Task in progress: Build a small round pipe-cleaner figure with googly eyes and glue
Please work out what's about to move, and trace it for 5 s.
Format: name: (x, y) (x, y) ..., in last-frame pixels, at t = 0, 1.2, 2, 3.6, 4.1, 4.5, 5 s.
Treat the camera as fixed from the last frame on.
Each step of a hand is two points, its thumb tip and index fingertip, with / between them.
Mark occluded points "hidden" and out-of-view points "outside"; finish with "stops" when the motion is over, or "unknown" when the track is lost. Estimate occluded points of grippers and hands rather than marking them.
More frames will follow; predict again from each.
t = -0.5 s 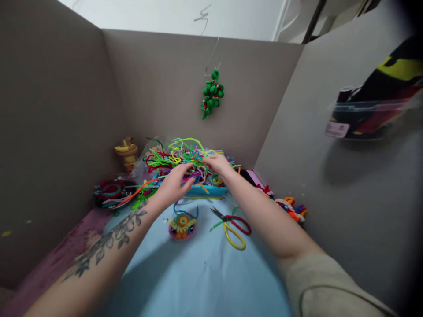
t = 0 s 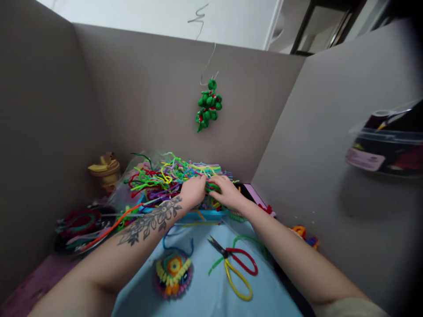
long green pipe cleaner: (210, 186) (129, 115) (114, 150) (111, 204) outside outside outside
left hand: (202, 188)/(206, 180) (143, 124)/(142, 124) (141, 141)/(140, 142) (133, 198)/(135, 196) outside/(156, 295) outside outside
right hand: (211, 192)/(208, 183) (211, 189)/(209, 184) (188, 178)/(188, 179) unknown

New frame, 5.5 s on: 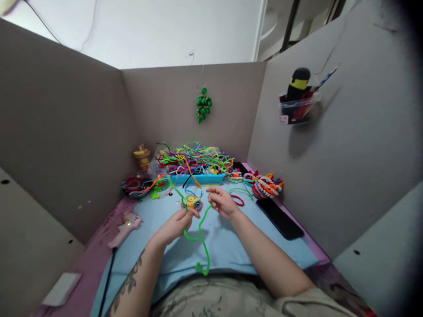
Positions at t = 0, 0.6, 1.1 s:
long green pipe cleaner: (197, 234) (202, 227) (196, 220)
left hand: (194, 211)/(200, 218) (183, 233)/(180, 244) (195, 225)/(197, 215)
right hand: (210, 195)/(208, 191) (209, 207)/(202, 206) (203, 207)/(200, 208)

